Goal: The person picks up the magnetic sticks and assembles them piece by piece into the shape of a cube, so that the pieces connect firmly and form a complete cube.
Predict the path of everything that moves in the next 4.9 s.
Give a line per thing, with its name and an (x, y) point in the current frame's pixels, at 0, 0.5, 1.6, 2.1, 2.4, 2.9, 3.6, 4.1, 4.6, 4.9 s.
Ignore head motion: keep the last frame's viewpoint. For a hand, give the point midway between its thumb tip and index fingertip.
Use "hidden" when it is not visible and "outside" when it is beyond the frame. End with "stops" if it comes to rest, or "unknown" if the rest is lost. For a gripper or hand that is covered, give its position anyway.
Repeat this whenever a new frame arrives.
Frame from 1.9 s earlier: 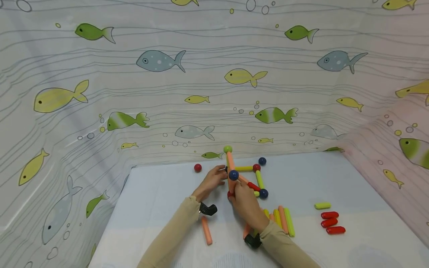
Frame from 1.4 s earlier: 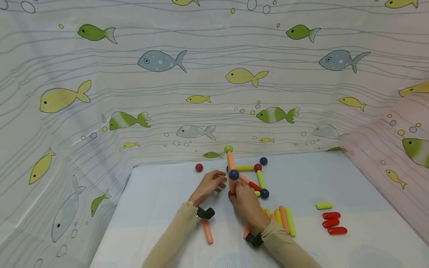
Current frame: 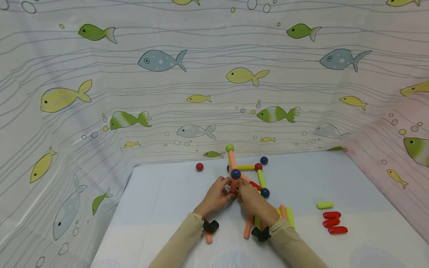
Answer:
magnetic stick-and-ball cube frame: (245, 177) (246, 177) (229, 183) stops
long pink magnetic stick: (208, 234) (208, 234) (208, 234) (208, 234) (208, 234) (209, 227) (237, 177) (230, 180) stops
left hand: (232, 190) (232, 193) (213, 202) (213, 202) (213, 201) (213, 198) (214, 192) (210, 184) (217, 184) (217, 184)
right hand: (234, 191) (259, 188) (241, 199) (228, 211) (201, 245) (213, 230) (242, 179) (236, 182) (237, 182) (242, 171)

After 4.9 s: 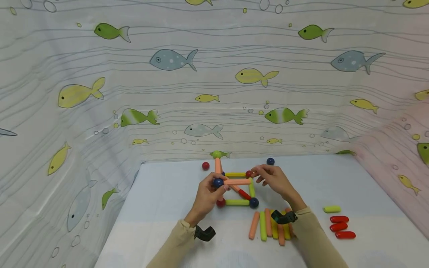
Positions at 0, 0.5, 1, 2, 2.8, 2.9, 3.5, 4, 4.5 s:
long pink magnetic stick: (238, 182) (237, 184) (236, 190) (237, 192) (238, 191) stops
red magnetic ball: (206, 165) (206, 165) (206, 165) (213, 166) (258, 177) (260, 180) (258, 188) stops
left hand: (224, 183) (223, 186) (223, 191) (224, 193) (225, 192) (225, 192) (225, 192) (225, 192) (224, 183)
right hand: (249, 171) (230, 158) (211, 161) (212, 169) (254, 179) (255, 182) (253, 191) stops

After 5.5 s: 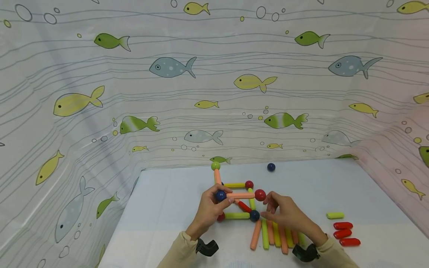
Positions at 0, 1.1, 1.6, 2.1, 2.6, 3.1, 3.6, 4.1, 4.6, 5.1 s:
long pink magnetic stick: (256, 234) (253, 241) (259, 213) (258, 206) stops
left hand: (229, 197) (229, 196) (229, 196) (229, 196) (226, 193) (223, 198) (221, 197) stops
right hand: (259, 211) (248, 243) (254, 217) (253, 209) (252, 209) (251, 212) (251, 215) (251, 213) (263, 221) (269, 224)

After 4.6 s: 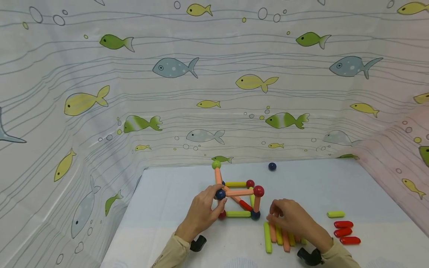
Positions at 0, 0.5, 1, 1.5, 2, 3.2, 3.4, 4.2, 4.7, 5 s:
short lime-green magnetic stick: (336, 214) (336, 214) (334, 213) (316, 203) (254, 219) (229, 199) stops
right hand: (265, 219) (270, 222) (327, 214) (312, 209) (252, 223) (225, 198) (226, 197) (224, 197) (229, 206) (241, 222)

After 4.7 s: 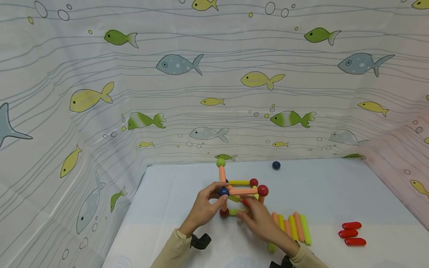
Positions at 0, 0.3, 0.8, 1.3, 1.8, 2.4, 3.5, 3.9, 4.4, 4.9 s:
long pink magnetic stick: (276, 221) (276, 221) (276, 221) (277, 228) (270, 225) (254, 218) (244, 207) stops
right hand: (233, 205) (245, 221) (274, 220) (270, 220) (262, 216) (246, 214) (237, 206) (235, 206) (246, 215) (254, 207)

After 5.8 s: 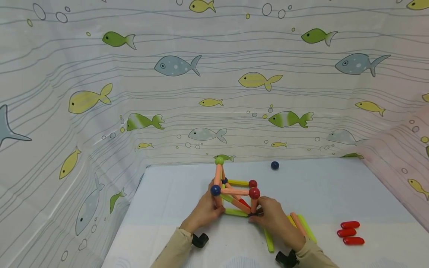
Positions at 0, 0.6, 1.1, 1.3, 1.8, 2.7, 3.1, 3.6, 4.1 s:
magnetic stick-and-ball cube frame: (235, 193) (233, 185) (243, 182) stops
long pink magnetic stick: (235, 191) (224, 182) (228, 176) (228, 174) (226, 171) stops
red magnetic ball: (254, 193) (238, 193) (233, 191) (232, 189) (228, 185) stops
long pink magnetic stick: (253, 205) (238, 205) (233, 203) (232, 201) (228, 197) stops
short lime-green magnetic stick: (227, 197) (218, 184) hidden hidden hidden hidden hidden hidden hidden
long pink magnetic stick: (241, 206) (228, 199) hidden hidden hidden hidden hidden hidden hidden
long lime-green magnetic stick: (268, 238) (268, 238) (268, 238) (268, 238) (268, 238) (275, 233) (276, 234) (267, 204) (255, 179)
left hand: (218, 192) (216, 182) (228, 176) (225, 174) (215, 192) (227, 185) stops
right hand: (248, 218) (234, 216) (228, 213) (227, 211) (224, 208) (258, 228) (261, 234) (263, 206) (257, 183)

